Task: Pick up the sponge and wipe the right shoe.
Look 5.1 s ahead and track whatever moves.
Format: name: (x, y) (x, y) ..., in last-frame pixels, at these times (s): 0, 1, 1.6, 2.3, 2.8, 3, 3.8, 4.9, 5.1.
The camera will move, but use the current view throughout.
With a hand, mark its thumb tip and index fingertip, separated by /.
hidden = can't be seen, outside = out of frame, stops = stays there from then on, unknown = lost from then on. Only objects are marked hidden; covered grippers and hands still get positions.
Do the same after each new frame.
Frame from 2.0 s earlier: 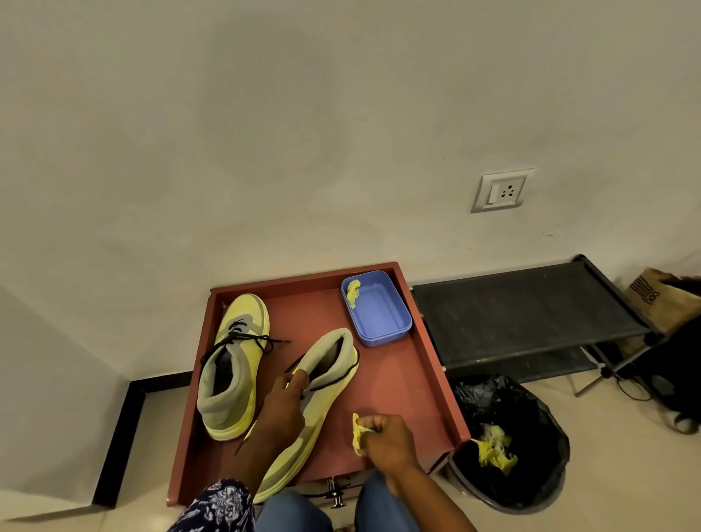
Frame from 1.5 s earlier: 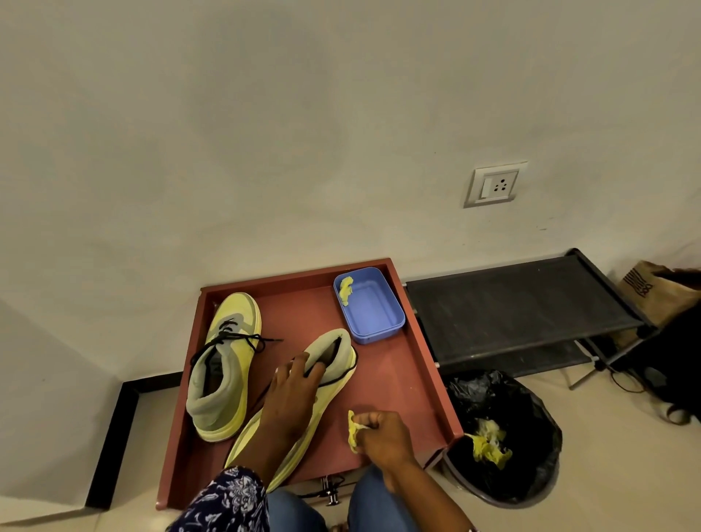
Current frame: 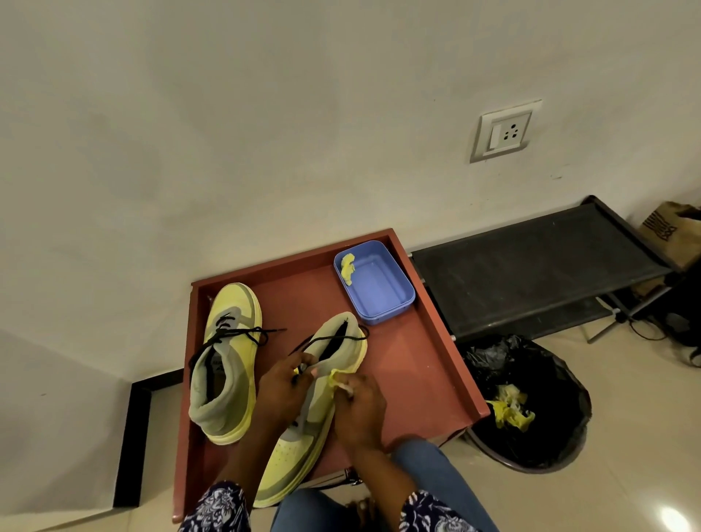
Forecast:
yellow and grey sneaker: (311, 408) (317, 404) (317, 402) (317, 400) (316, 402) (316, 408) (304, 410) (299, 413) (296, 415)
small crumpled yellow sponge: (338, 380) (351, 372) (351, 369) (349, 372) (348, 374) (390, 365) (365, 378) (364, 384) (364, 384)
black shoelace: (323, 339) (321, 340) (321, 338) (319, 341) (327, 340) (330, 355) (284, 419) stops
left hand: (313, 366)/(315, 365) (311, 366)/(312, 365) (310, 365)/(315, 365) (310, 368)/(316, 365) (309, 367)/(314, 373) (316, 383)/(326, 381) (351, 358)/(348, 334) (349, 365)/(347, 336) (350, 365)/(347, 337)
right hand: (341, 390)/(332, 376) (348, 381)/(344, 370) (349, 378)/(348, 365) (363, 335)/(354, 326) (351, 380)/(346, 363) (390, 371)/(387, 356) (368, 383)/(365, 368) (367, 383)/(362, 372) (375, 356)/(370, 348)

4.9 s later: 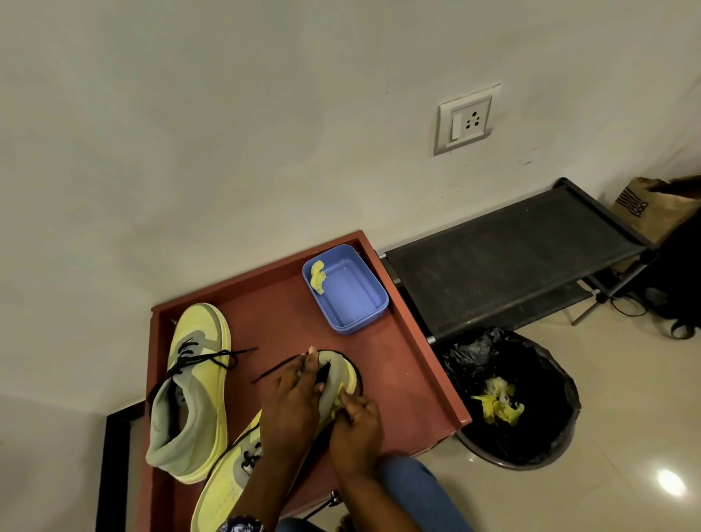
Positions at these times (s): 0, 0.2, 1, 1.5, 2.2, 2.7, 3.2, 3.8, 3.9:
yellow and grey sneaker: (268, 444) (264, 446) (266, 447) (263, 447) (262, 451) (264, 448) (265, 451) (267, 460) (269, 462)
small crumpled yellow sponge: (340, 401) (340, 401) (341, 400) (347, 387) (354, 372) (352, 379) (351, 387) (392, 386) (400, 385)
left hand: (320, 385)/(317, 353) (321, 385)/(317, 353) (322, 385)/(316, 353) (320, 385)/(315, 353) (319, 386)/(313, 355) (325, 405)/(312, 361) (313, 385)/(302, 350) (322, 425)/(327, 415) (323, 429)/(330, 424)
right hand: (343, 400)/(337, 389) (349, 369)/(344, 361) (346, 396)/(340, 394) (349, 365)/(340, 358) (353, 379)/(342, 367) (342, 354)/(327, 353) (347, 388)/(337, 374) (394, 388)/(383, 371) (401, 387)/(391, 369)

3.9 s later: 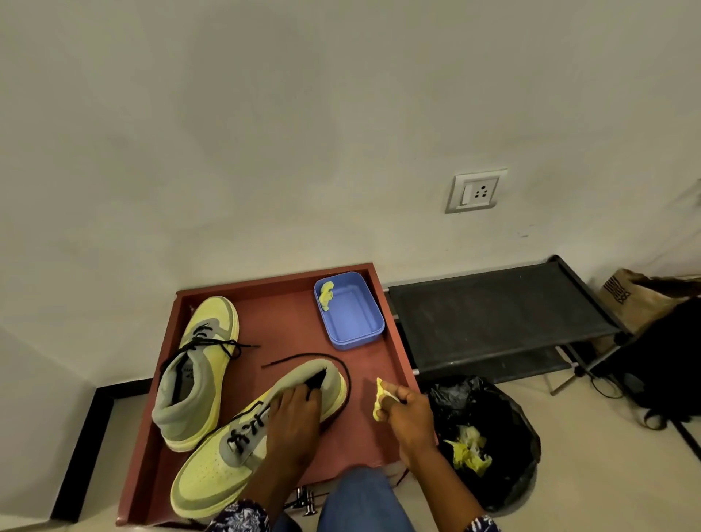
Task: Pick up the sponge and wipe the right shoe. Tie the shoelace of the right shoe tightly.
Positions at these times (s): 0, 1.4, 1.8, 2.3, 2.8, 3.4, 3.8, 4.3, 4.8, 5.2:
yellow and grey sneaker: (257, 438) (286, 387) stops
small crumpled yellow sponge: (381, 399) (332, 432) (332, 430) (335, 427) (305, 464) (377, 435) (461, 430) hidden hidden hidden
black shoelace: (248, 428) (272, 359) stops
left hand: (308, 420)/(313, 421) (282, 420)/(294, 409) (296, 420)/(283, 403) (301, 418)/(283, 399) (282, 430)/(285, 428) (369, 449)/(375, 444) (447, 444)/(461, 433) (438, 439)/(449, 430) (306, 398)/(311, 407) (275, 397)/(258, 401)
right hand: (382, 401)/(376, 384) (331, 444)/(327, 425) (327, 435)/(321, 421) (327, 441)/(329, 429) (302, 469)/(301, 457) (377, 450)/(368, 440) (459, 447)/(459, 437) (510, 465)/(515, 446) (354, 417)/(345, 414) (303, 394)/(299, 378)

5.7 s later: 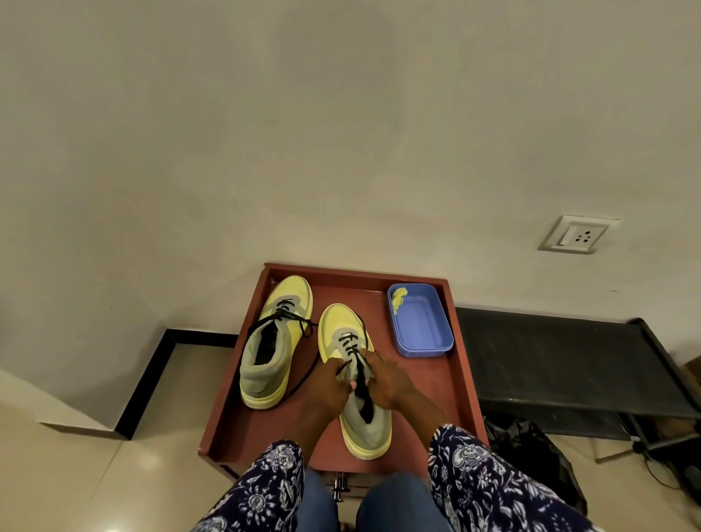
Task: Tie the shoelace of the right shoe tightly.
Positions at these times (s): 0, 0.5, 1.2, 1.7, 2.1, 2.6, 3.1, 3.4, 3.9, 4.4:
yellow and grey sneaker: (355, 378) (354, 386) (355, 396) (353, 396) (363, 400) (360, 399) (357, 401) stops
black shoelace: (350, 349) (352, 359) (355, 363) (362, 359) (368, 362) (363, 360) (364, 362) stops
left hand: (353, 379)/(346, 363) (354, 390)/(339, 383) (349, 377)/(348, 380) (351, 359)/(348, 372) (359, 361)/(358, 371) (359, 344)/(342, 355) (356, 332)/(343, 340) (356, 326)/(346, 338) (371, 297)/(352, 309) (377, 266)/(355, 268)
right hand: (364, 380)/(362, 347) (367, 387)/(375, 370) (364, 363)/(387, 373) (373, 347)/(374, 343) (409, 368)/(403, 358) (399, 337)/(393, 333) (393, 322)/(395, 317) (392, 324)/(400, 323) (402, 311)/(408, 319) (392, 279)/(397, 269)

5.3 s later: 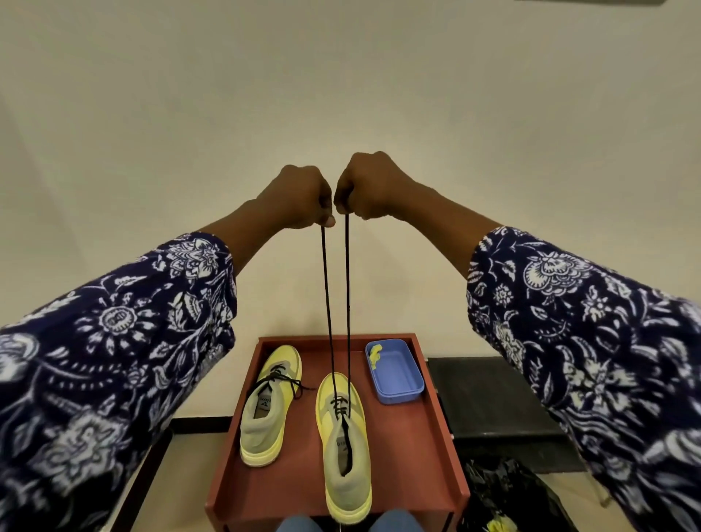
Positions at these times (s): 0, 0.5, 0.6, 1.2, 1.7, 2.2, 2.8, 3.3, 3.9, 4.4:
black shoelace: (341, 367) (341, 367) (341, 366) (340, 365) (341, 365) (340, 407) (342, 414) (341, 415) (341, 407) (340, 398)
left hand: (332, 219)/(326, 214) (330, 193)/(328, 195) (331, 187)/(331, 192) (328, 185)/(331, 188) (327, 186)/(327, 189) (305, 283)/(299, 288) (285, 434)/(292, 439) (321, 417)/(325, 436) (333, 405)/(333, 408) (343, 412)/(348, 418)
right hand: (350, 202)/(338, 204) (354, 198)/(353, 173) (355, 196)/(356, 170) (350, 189)/(348, 165) (350, 197)/(346, 178) (373, 292)/(368, 292) (416, 417)/(411, 417) (371, 412)/(367, 437) (354, 411)/(356, 410) (338, 394)/(338, 403)

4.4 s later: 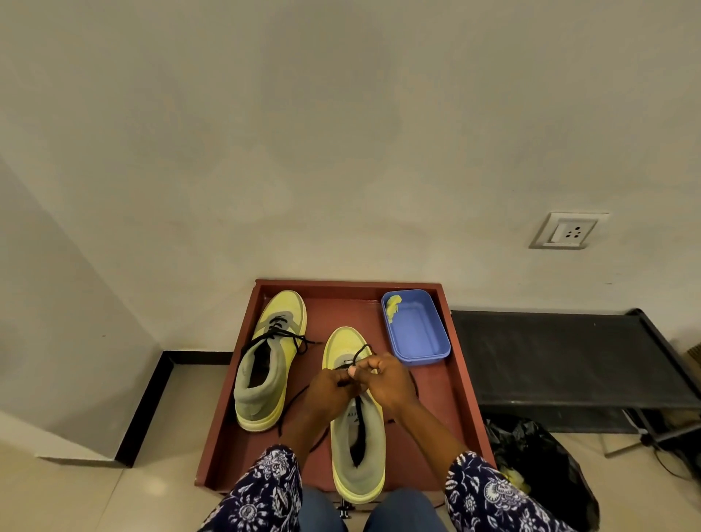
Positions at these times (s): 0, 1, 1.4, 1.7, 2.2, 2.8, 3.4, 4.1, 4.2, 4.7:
left hand: (357, 383)/(362, 390) (351, 390)/(357, 382) (349, 378)/(359, 372) (351, 371)/(360, 362) (346, 382)/(349, 383) (353, 382)/(342, 385) (355, 380)/(344, 387) (340, 368)/(349, 381) stops
right hand: (351, 366)/(351, 375) (364, 384)/(362, 395) (365, 378)/(357, 370) (360, 384)/(349, 362) (364, 372)/(360, 369) (370, 373)/(373, 364) (383, 360)/(373, 355) (394, 367)/(379, 326) (396, 356)/(387, 323) (404, 376)/(405, 382)

